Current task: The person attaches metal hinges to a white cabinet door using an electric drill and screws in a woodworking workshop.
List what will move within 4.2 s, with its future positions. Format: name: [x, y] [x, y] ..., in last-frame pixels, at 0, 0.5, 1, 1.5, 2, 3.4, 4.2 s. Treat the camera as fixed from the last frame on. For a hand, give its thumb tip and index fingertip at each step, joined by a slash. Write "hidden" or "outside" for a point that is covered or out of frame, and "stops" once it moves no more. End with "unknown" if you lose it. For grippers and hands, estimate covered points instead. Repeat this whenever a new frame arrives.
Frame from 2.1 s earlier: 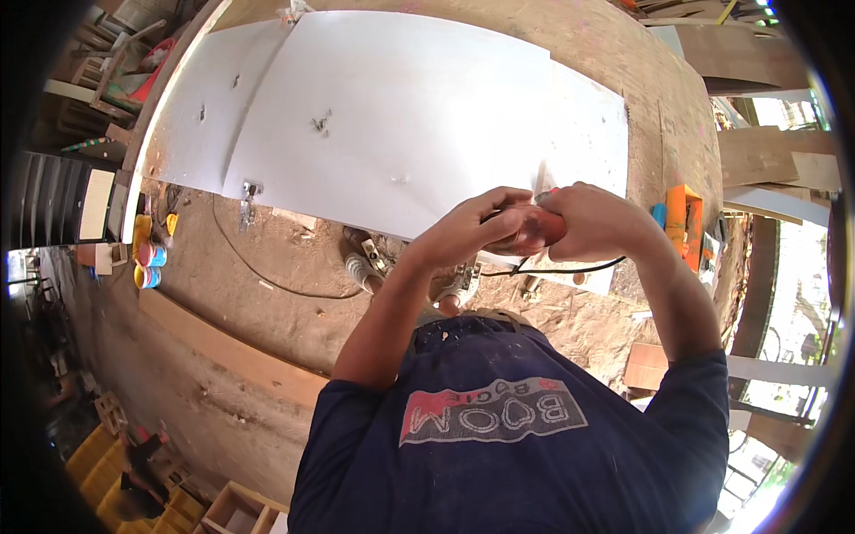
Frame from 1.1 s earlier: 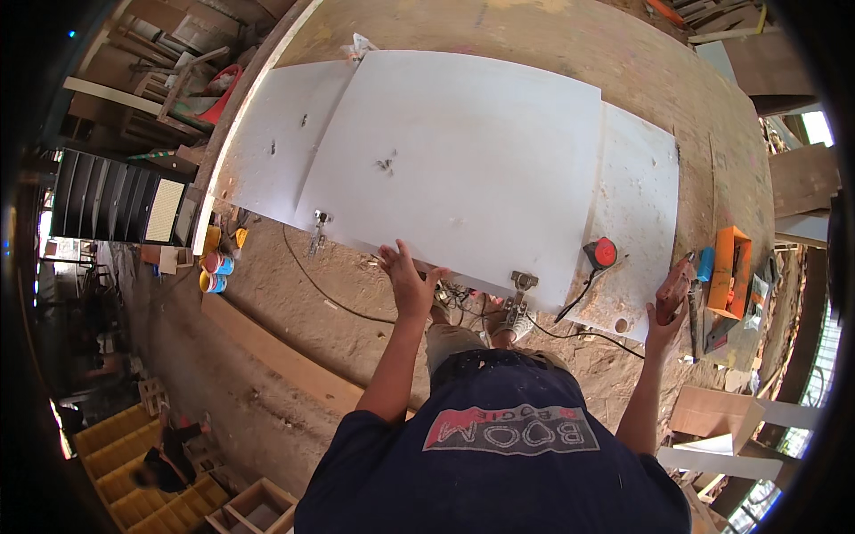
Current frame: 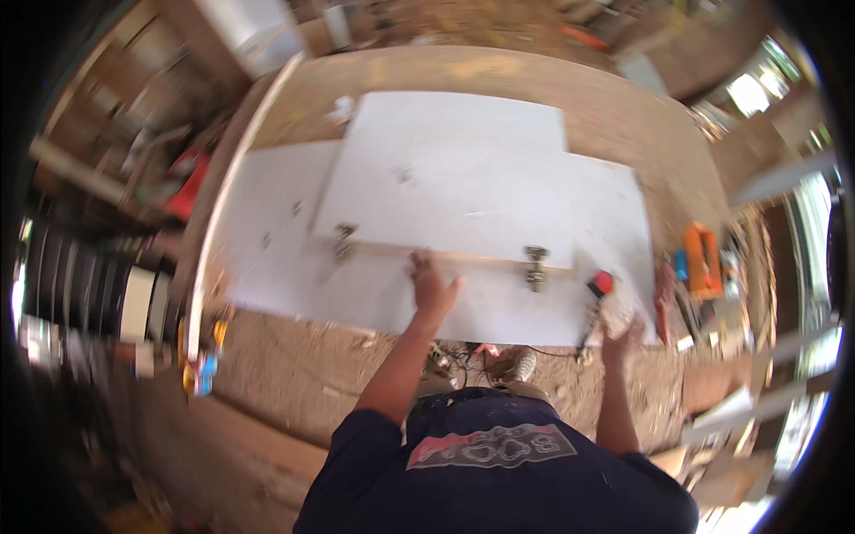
left hand: [460, 279]/[428, 250] [458, 328]/[446, 301] [550, 332]/[551, 312] [548, 338]/[548, 315] [546, 340]/[548, 312] [471, 365]/[472, 347] [433, 376]/[431, 363]
right hand: [607, 323]/[638, 312] [583, 348]/[602, 336] [588, 335]/[591, 324] [591, 336]/[593, 326] [589, 335]/[591, 323] [604, 304]/[611, 293] [592, 306]/[603, 286]

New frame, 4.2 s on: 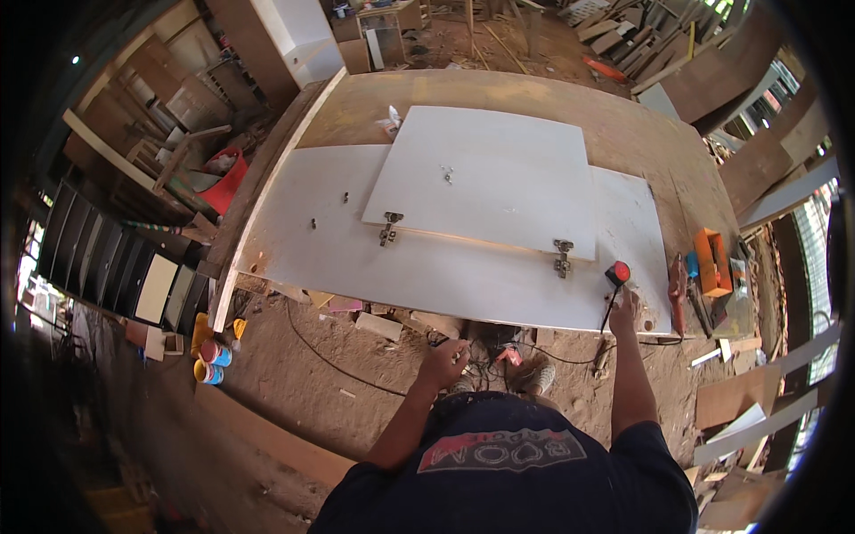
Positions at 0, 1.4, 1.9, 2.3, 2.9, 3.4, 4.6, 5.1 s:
clear plastic bag with orange label: [739, 274] [739, 274] [737, 285] [739, 280] [666, 279] [612, 295] [594, 306] [616, 272]
left hand: [468, 356]/[467, 344] [548, 325]/[548, 316] [598, 325]/[594, 318] [610, 318]/[608, 311] [665, 296]/[654, 256] [606, 294]/[608, 283] [591, 297]/[593, 276] [599, 266]/[594, 243]
right hand: [616, 305]/[625, 286] [608, 321]/[614, 299] [736, 302]/[733, 309] [744, 287]/[741, 288] [667, 277]/[664, 280] [618, 298]/[623, 271] [598, 318]/[604, 295] [627, 278]/[632, 250]

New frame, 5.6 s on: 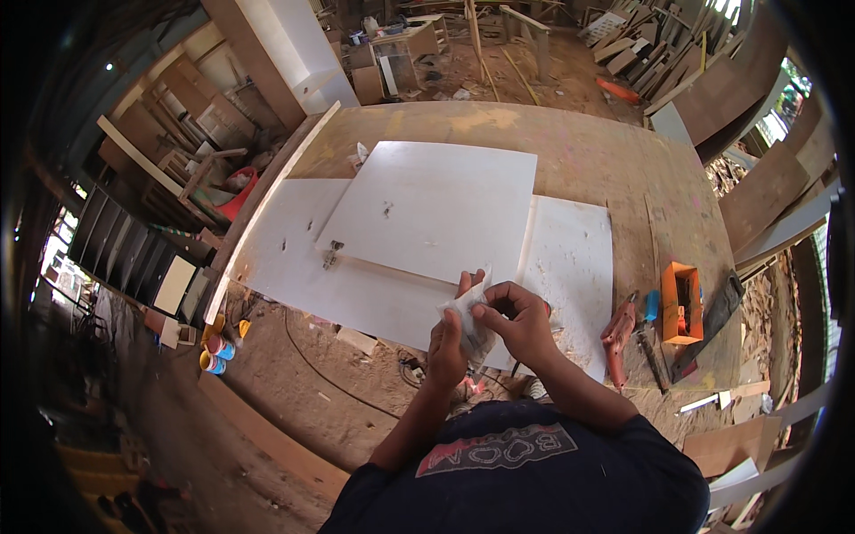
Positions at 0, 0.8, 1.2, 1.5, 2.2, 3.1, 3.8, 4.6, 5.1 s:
clear plastic bag with orange label: [472, 320] [477, 323] [494, 330] [503, 375] [517, 389] [520, 309] [513, 325] [555, 257] [572, 244]
left hand: [442, 307]/[464, 275] [452, 312]/[471, 285] [488, 334]/[488, 310] [491, 366]/[493, 357] [497, 392]/[490, 385] [479, 295]/[489, 296] [457, 321]/[462, 326] [473, 331]/[470, 329] [486, 328]/[480, 312]
right hand: [476, 310]/[481, 303] [481, 307]/[487, 299] [488, 320]/[495, 317] [495, 364]/[504, 352] [535, 390]/[552, 380] [555, 308]/[558, 322] [567, 310]/[563, 320] [560, 278]/[565, 272] [534, 331]/[537, 322]

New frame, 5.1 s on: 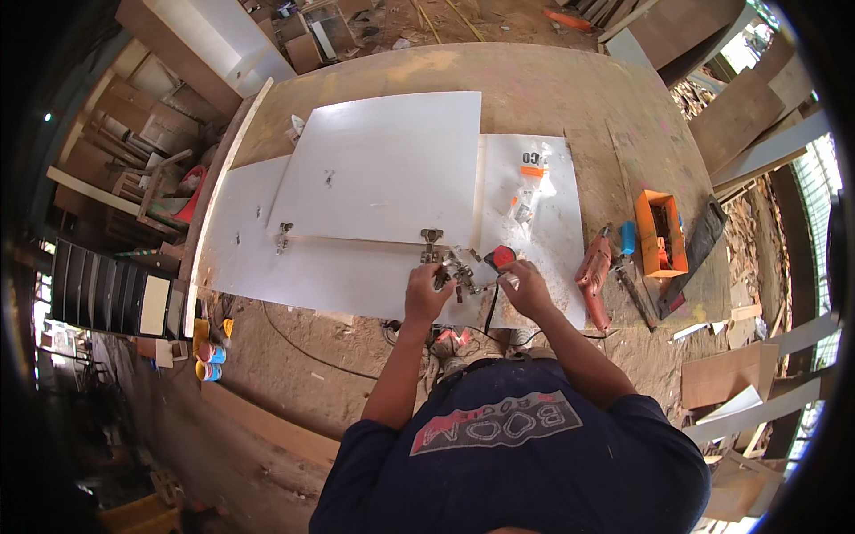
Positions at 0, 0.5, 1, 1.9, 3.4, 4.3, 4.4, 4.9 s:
metal cabinet hinge: [444, 274] [421, 292] [417, 282] [380, 347] [229, 396] [198, 307] [203, 308] [222, 285]
tiny clear packet of screws: hidden [483, 288] [499, 282] [440, 198] stops
left hand: [451, 283]/[441, 268] [430, 307]/[411, 300] [419, 294]/[405, 289] [378, 352]/[378, 354] [227, 399]/[230, 400] [196, 310]/[198, 312] [197, 302]/[198, 303] [219, 290]/[222, 291]
right hand: [502, 280]/[504, 270] [479, 291]/[487, 284] [499, 286]/[505, 280] [508, 217]/[505, 212] [228, 329]/[220, 303] [216, 319]/[214, 305] [214, 329]/[214, 321] [219, 284]/[220, 279]

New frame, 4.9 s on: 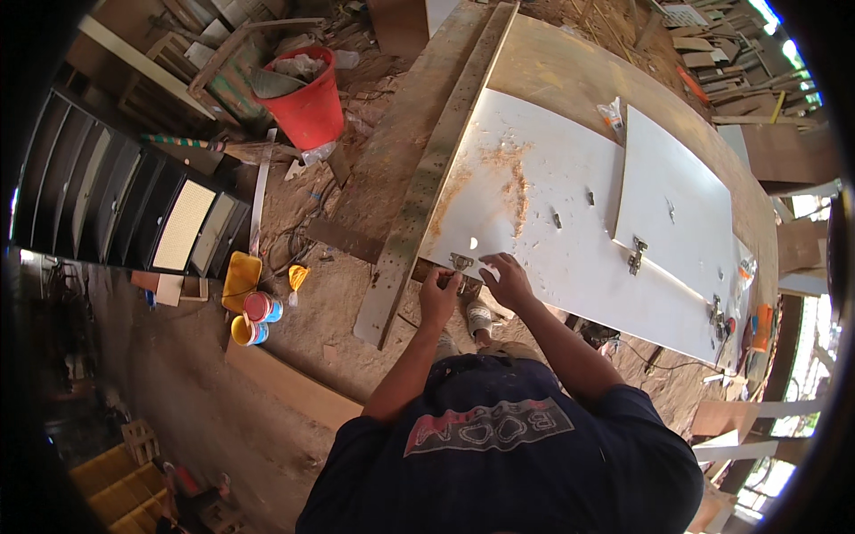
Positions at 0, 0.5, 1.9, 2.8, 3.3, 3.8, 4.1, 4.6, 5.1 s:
red electric drill: [748, 337] [748, 337] [748, 337] [748, 337] [748, 337] [735, 343] [737, 340] [745, 386] [724, 365]
left hand: [458, 275]/[452, 275] [457, 268]/[444, 273] [459, 284]/[459, 260] [440, 260]/[436, 254] [479, 247]/[474, 235] [653, 222]/[656, 212] [652, 215]/[657, 211] [650, 210]/[649, 208] [651, 220]/[652, 222]
right hand: [483, 273]/[483, 262] [470, 278]/[460, 263] [506, 303]/[510, 280] [636, 312]/[640, 302] [723, 343]/[727, 342] [727, 366]/[738, 359] [733, 358]/[739, 350] [727, 407]/[726, 406] [696, 403]/[704, 390]

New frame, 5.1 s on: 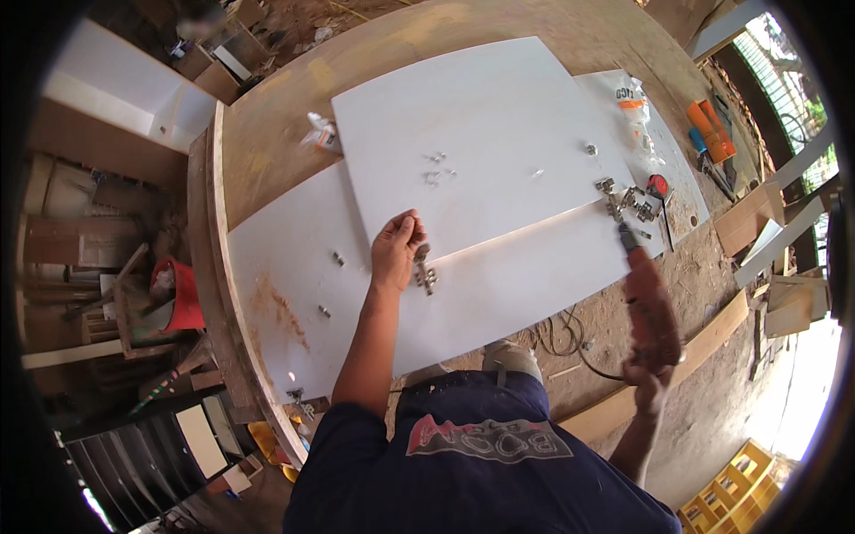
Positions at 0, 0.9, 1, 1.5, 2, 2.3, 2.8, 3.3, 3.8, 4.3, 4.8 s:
red electric drill: [649, 304] [372, 428] [384, 420] [500, 327] [562, 269] [563, 269] [532, 285] [491, 309] [378, 361] [315, 388] [309, 380]
metal cabinet hinge: [298, 400] [298, 400] [298, 400] [298, 400] [298, 400] [298, 400] [298, 400] [298, 400] [298, 400] [304, 390] [311, 386]
small silver screw: [413, 219] [312, 344] [321, 335] [407, 252] [475, 198] [471, 205] [441, 226] [400, 257] [323, 335] [289, 357] [288, 336]
left hand: [406, 219]/[411, 217] [302, 347]/[311, 343] [308, 338]/[320, 336] [395, 252]/[405, 253] [463, 199]/[476, 200] [422, 191]/[421, 180] [428, 204]/[432, 188] [379, 279]/[379, 276] [342, 350]/[337, 346] [319, 404]/[305, 392] [321, 401]/[314, 387]
right hand: [635, 369]/[645, 338] [437, 444]/[423, 407] [445, 435]/[435, 400] [518, 370]/[516, 311] [565, 332]/[555, 282] [569, 332]/[559, 282] [554, 340]/[540, 290] [531, 346]/[508, 303] [444, 382]/[416, 346] [366, 411]/[349, 372] [355, 389]/[329, 356]

